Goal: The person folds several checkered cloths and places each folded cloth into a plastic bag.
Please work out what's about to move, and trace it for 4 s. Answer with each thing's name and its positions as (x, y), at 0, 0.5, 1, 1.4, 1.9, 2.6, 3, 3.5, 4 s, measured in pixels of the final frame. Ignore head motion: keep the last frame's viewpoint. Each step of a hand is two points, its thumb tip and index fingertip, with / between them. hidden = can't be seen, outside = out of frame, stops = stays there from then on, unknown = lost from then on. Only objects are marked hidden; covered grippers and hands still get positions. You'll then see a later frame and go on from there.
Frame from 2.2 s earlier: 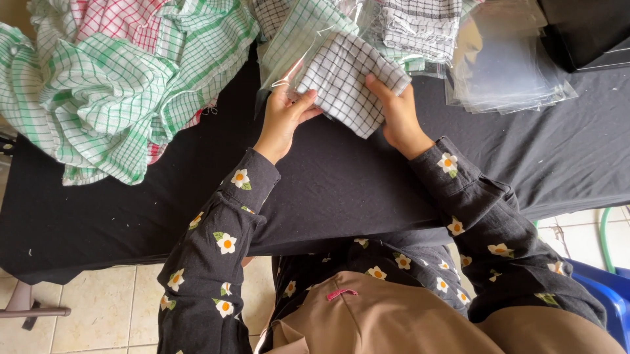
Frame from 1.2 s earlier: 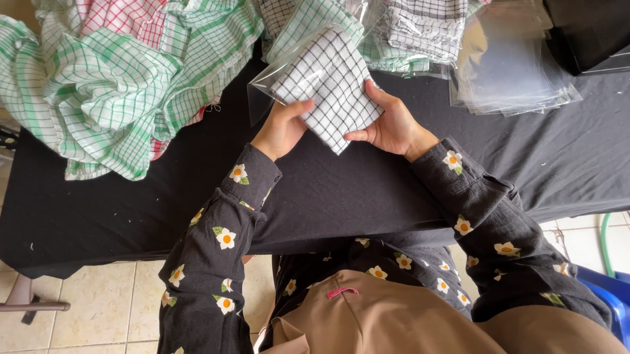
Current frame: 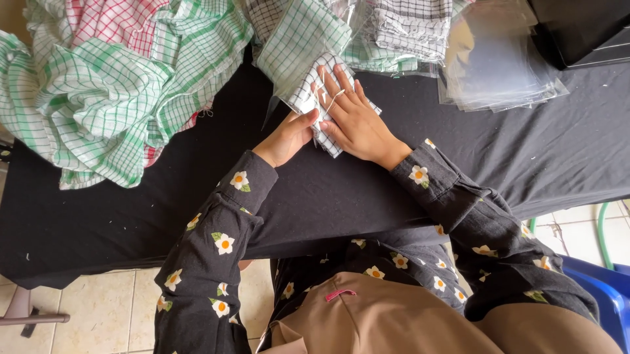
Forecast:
black-and-white checkered cloth: (325, 101) (352, 106) (354, 117) (347, 123) (316, 114) (322, 95) (330, 85) (316, 67) (342, 65)
clear plastic bag: (298, 74) (306, 76) (286, 104) (288, 107) (277, 112) (331, 95) (349, 90) (332, 67) (344, 58)
left hand: (318, 109)/(336, 90) (312, 99)/(319, 94) (360, 135)/(356, 80) (384, 167)/(388, 104) (350, 121)/(328, 64) (375, 152)/(377, 95) (383, 164)/(393, 111) (297, 84)/(286, 49) (300, 86)/(279, 48)
right hand: (320, 123)/(313, 84) (388, 75)/(348, 108) (382, 80)/(334, 103) (379, 79)/(322, 96) (343, 94)/(308, 96) (358, 92)/(347, 101) (380, 78)/(356, 65) (393, 65)/(365, 40) (362, 77)/(360, 69)

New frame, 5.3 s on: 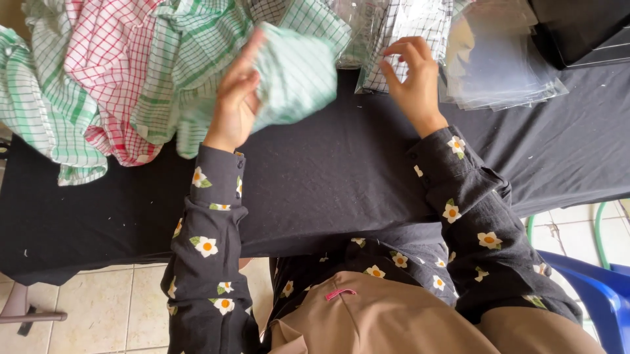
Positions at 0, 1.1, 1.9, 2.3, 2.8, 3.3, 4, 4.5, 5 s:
black-and-white checkered cloth: (406, 49) (391, 68) (425, 24) hidden hidden hidden hidden hidden hidden
clear plastic bag: (407, 41) (396, 56) (425, 19) hidden hidden hidden hidden hidden hidden
green checkered cloth: (281, 81) (301, 129) (302, 132) (301, 130) (302, 132) (303, 134) (303, 130) (303, 132) (307, 144)
bagged green checkered cloth: (317, 22) (317, 22) (317, 22) (317, 22) (289, 36) (326, 14) outside (360, 30) (293, 95)
stack of bagged checkered cloths: (399, 23) (399, 23) (399, 23) (399, 23) (399, 23) (399, 23) (406, 11) outside hidden
left hand: (258, 72)/(258, 30) (288, 97)/(275, 91) (291, 102)/(278, 93) (292, 100)/(280, 92) (291, 103)/(279, 95) (292, 106)/(279, 96) (292, 103)/(279, 95) (292, 104)/(279, 97) (282, 107)/(273, 90)
right hand: (383, 58)/(385, 54) (414, 63)/(435, 47) outside unknown

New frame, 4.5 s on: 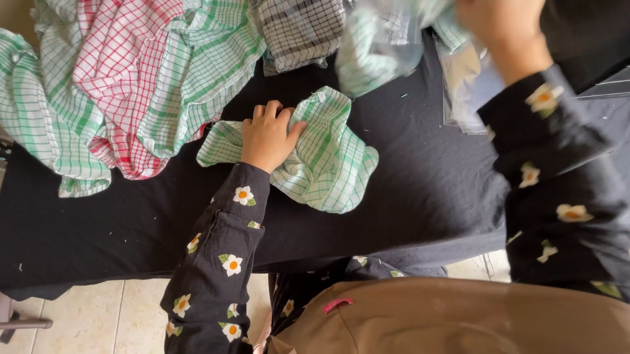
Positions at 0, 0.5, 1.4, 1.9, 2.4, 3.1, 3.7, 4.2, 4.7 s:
green checkered cloth: (312, 151) (316, 165) (316, 155) (312, 155) (336, 126) (379, 87) (329, 72) (336, 119) (334, 118)
bagged green checkered cloth: (372, 54) (303, 114) hidden hidden hidden hidden hidden hidden hidden
left hand: (302, 124)/(289, 115) (292, 126)/(284, 108) (301, 123)/(291, 112) (308, 113)/(304, 102) (315, 118)/(315, 93) (307, 119)/(302, 116) (206, 76)/(216, 81) (190, 85)/(206, 84) (253, 94)/(236, 88)
right hand: (443, 7)/outside (352, 77)/(307, 28) (295, 54)/(294, 29) (342, 109)/(343, 105) (373, 75)/(390, 64) (480, 54)/(501, 36) (453, 58)/(442, 44) (473, 37)/(453, 54) (413, 85)/(441, 76)

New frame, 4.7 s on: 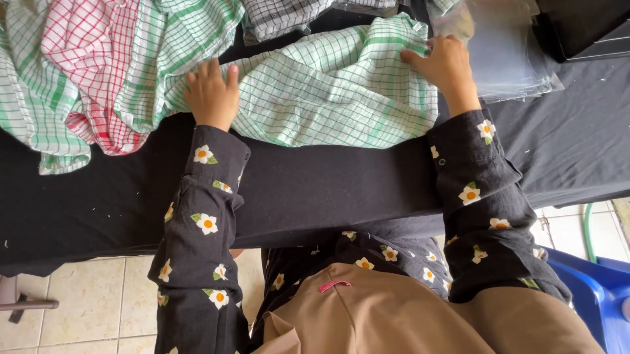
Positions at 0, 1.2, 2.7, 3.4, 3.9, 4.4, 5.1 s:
green checkered cloth: (320, 90) (298, 61) (304, 142) (348, 70) (336, 74) (316, 94) (329, 86)
left hand: (233, 66)/(217, 61) (232, 71)/(221, 55) (209, 75)/(204, 77) (305, 89)/(293, 44) (234, 60)/(231, 68) (270, 109)/(261, 106) (270, 86)/(258, 59)
right hand: (400, 53)/(430, 42) (402, 54)/(409, 63) (368, 59)/(368, 61) (373, 96)/(393, 100) (387, 122)/(401, 114) (383, 69)/(411, 36) (398, 43)/(407, 52)

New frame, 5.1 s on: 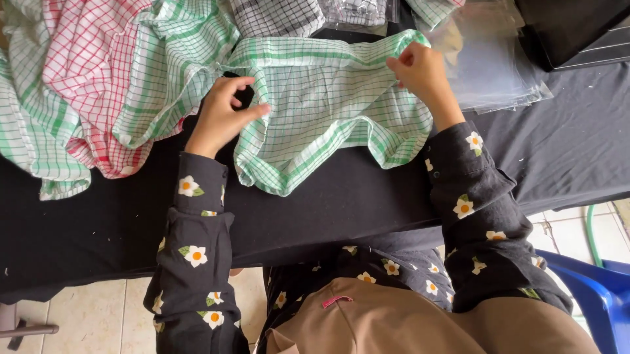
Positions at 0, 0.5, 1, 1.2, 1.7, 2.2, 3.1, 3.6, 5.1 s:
green checkered cloth: (325, 103) (316, 101) (322, 97) (323, 99) (325, 106) (327, 109) (317, 74) (306, 86) (312, 106)
left hand: (267, 106)/(254, 81) (209, 84)/(203, 64) (236, 73)/(220, 58) (237, 75)/(231, 59) (243, 74)/(242, 63) (259, 91)/(263, 94) (260, 92)/(258, 100) (225, 121)/(224, 125) (222, 127)/(216, 87)
right hand: (390, 60)/(399, 67) (391, 58)/(404, 50) (404, 30)/(403, 13) (430, 28)/(440, 19) (399, 54)/(410, 49) (407, 54)/(400, 63) (392, 57)/(399, 60) (379, 145)/(395, 139) (417, 68)/(424, 54)

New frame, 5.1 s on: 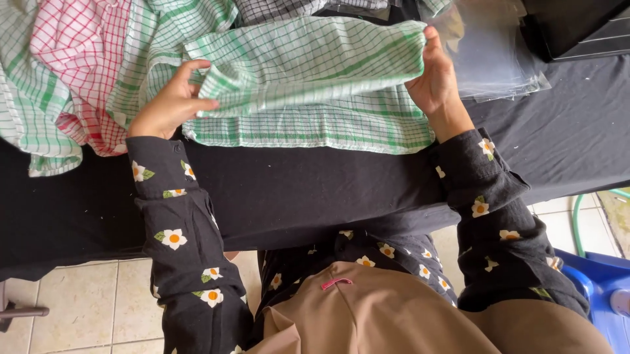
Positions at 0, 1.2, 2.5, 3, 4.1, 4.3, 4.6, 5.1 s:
green checkered cloth: (310, 87) (309, 94) (312, 84) (308, 88) (313, 75) (311, 57) stops
left hand: (217, 106)/(211, 64) (198, 124)/(204, 90) (226, 85)/(189, 46) (208, 60)/(215, 56) (191, 55)/(189, 38) (192, 52)/(187, 48) (193, 74)/(195, 66) (205, 86)/(202, 66)
right hand: (416, 51)/(424, 36) (440, 133)/(421, 125) (417, 41)/(434, 3) (411, 56)/(406, 43) (434, 31)/(436, 22) (437, 31)/(439, 25) (435, 56)/(421, 43) (422, 49)/(430, 32)

